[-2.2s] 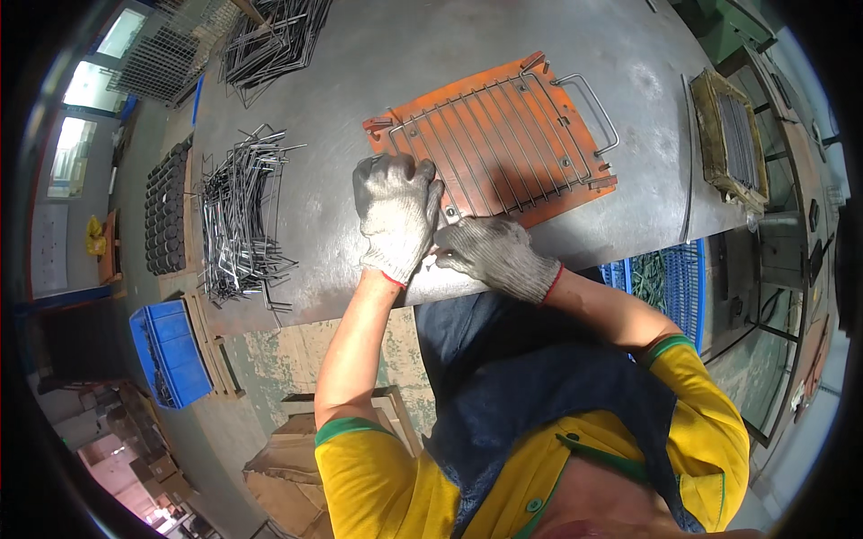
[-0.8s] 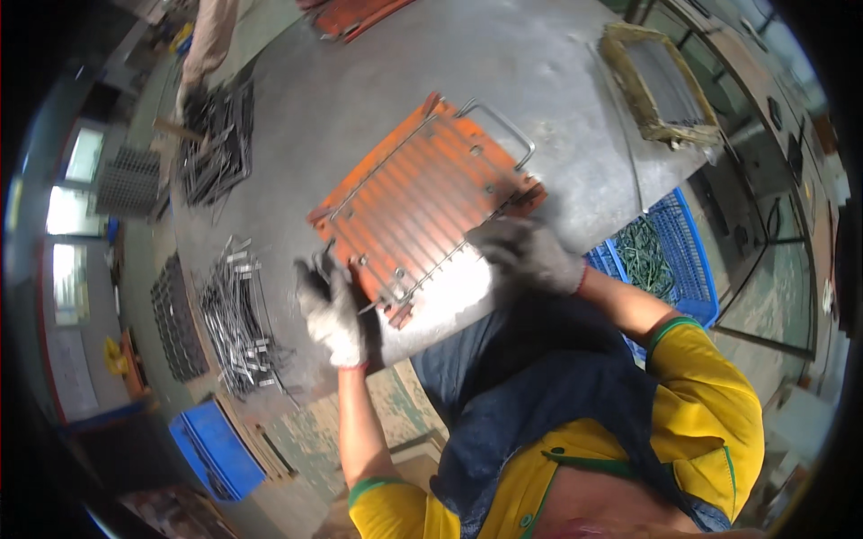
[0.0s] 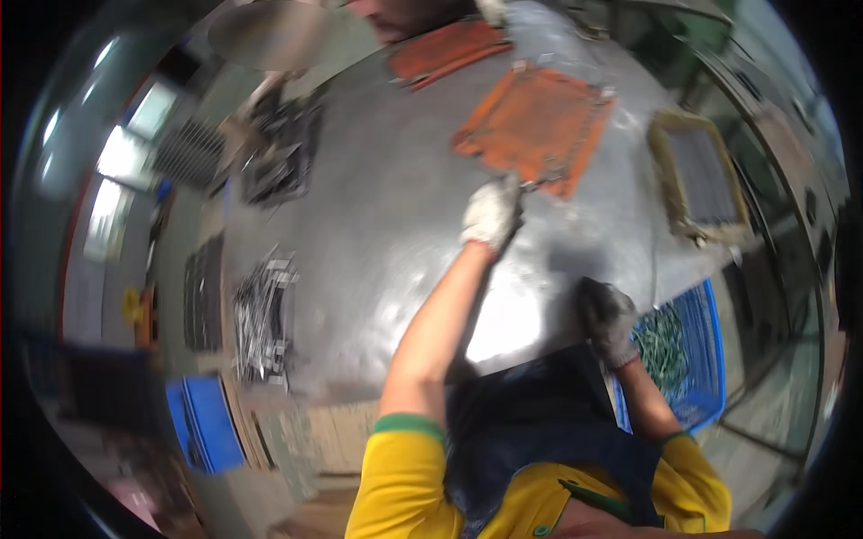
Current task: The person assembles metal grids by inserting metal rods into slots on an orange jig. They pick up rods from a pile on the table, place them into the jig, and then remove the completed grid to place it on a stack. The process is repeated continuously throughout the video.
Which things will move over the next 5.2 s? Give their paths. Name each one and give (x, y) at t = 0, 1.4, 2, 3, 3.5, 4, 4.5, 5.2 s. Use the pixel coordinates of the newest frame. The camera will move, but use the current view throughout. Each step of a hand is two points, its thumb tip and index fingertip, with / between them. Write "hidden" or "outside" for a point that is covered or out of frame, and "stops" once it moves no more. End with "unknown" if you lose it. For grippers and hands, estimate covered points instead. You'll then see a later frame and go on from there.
orange jig with wire grid: (534, 128) (539, 41) stops
orange jig with wire grid: (448, 51) (448, 51) (448, 51) (388, 141) (417, 232) (440, 257) (436, 257) (433, 255)
bundle of straight metal rods: hidden hidden hidden hidden (702, 181) (696, 150) (710, 141) (686, 162)
left hand: (514, 182)/(510, 194) (370, 261)/(358, 251) (369, 261)/(358, 250) (379, 190)/(387, 200) (362, 317)/(338, 294) (362, 324)/(332, 306) (357, 316)/(334, 300) (357, 314)/(332, 298)
right hand: (583, 296)/(584, 282) (571, 213)/(575, 210) (570, 213)/(575, 210) (569, 221)/(570, 207) (676, 168)/(681, 167) (686, 163)/(689, 169) (701, 143)/(695, 149) (680, 167)/(684, 167)

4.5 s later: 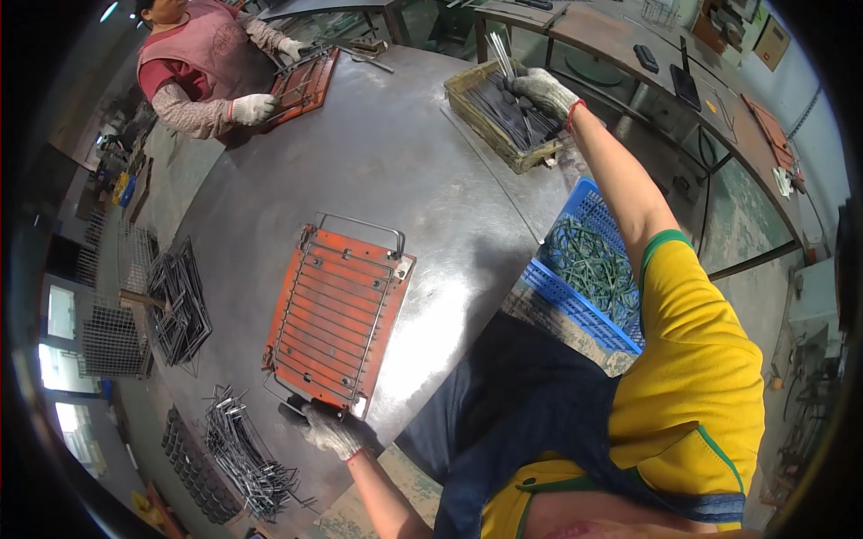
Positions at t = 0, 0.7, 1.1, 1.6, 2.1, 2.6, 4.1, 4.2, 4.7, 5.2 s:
bundle of straight metal rods: (512, 73) (505, 105) (503, 108) (513, 106) (513, 64) (357, 302) (373, 331) (374, 333) (393, 343) (409, 344)
left hand: (306, 406)/(283, 403) (305, 403)/(280, 402) (306, 405)/(280, 403) (307, 400)/(283, 402) (310, 394)/(284, 395) (380, 297)/(353, 287) (380, 341)/(366, 316) (385, 342)/(368, 316) (402, 352)/(393, 330) (431, 357)/(424, 336)
right hand: (505, 81)/(504, 89) (502, 113)/(507, 110) (493, 116)/(498, 113) (499, 113)/(500, 110) (512, 87)/(513, 85) (403, 317)/(402, 311) (394, 343)/(410, 342) (396, 346)/(409, 346) (415, 359)/(401, 352) (437, 357)/(414, 353)

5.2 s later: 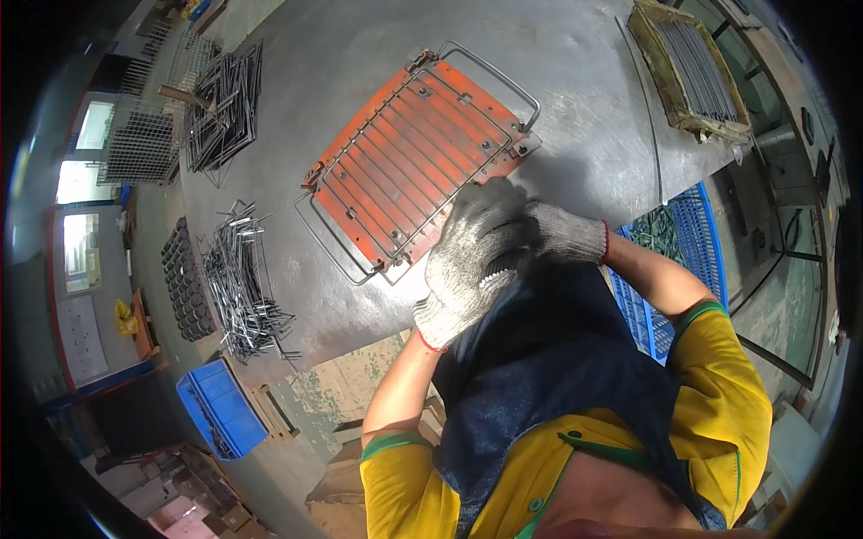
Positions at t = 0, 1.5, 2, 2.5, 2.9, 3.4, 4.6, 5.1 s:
bundle of straight metal rods: (496, 229) (447, 133) (441, 147) (408, 169) (387, 178) hidden hidden hidden
left hand: (526, 259)/(528, 232) (449, 123)/(443, 103) (447, 147)/(440, 111) (428, 186)/(420, 145) (418, 166)/(401, 128) (380, 216)/(365, 174) (465, 152)/(451, 119) (271, 267)/(260, 271)
right hand: (510, 255)/(489, 240) (476, 156)/(477, 140) (507, 102)/(504, 86) (507, 92)/(503, 78) (510, 84)/(510, 76) (512, 84)/(511, 78) (602, 90)/(598, 70) (678, 45)/(665, 18)

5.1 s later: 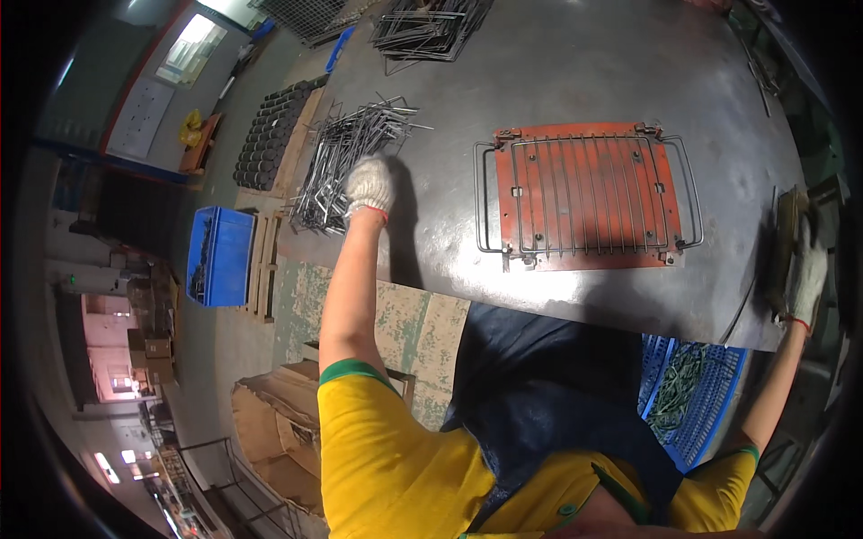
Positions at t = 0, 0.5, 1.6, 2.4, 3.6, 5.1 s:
bent metal wire: (375, 155) (441, 141) (433, 215) (642, 198) (655, 190) (657, 188)
left hand: (393, 165)/(380, 162) (414, 140)/(396, 158) (448, 248)/(431, 246) (652, 197)/(646, 202) (658, 198)/(657, 173) (336, 117)/(334, 126)
right hand: (800, 237)/(805, 210) (648, 228)/(643, 208) (480, 327)/(474, 326) (648, 255)/(644, 242) (689, 237)/(719, 217) (718, 232)/(723, 214)

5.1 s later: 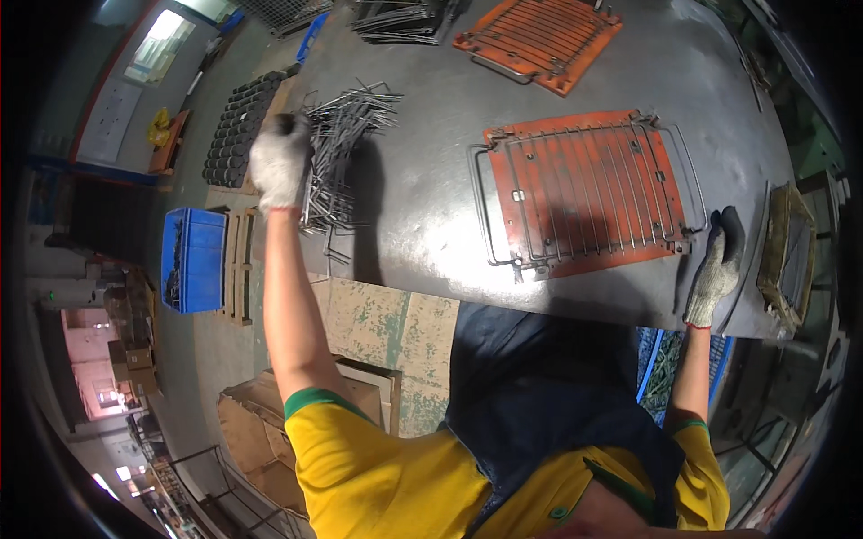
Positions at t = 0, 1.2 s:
bent metal wire: (294, 124) (519, 212)
left hand: (303, 116)/(300, 126) (541, 200)/(535, 177)
right hand: (715, 226)/(719, 208) (535, 269)/(539, 256)

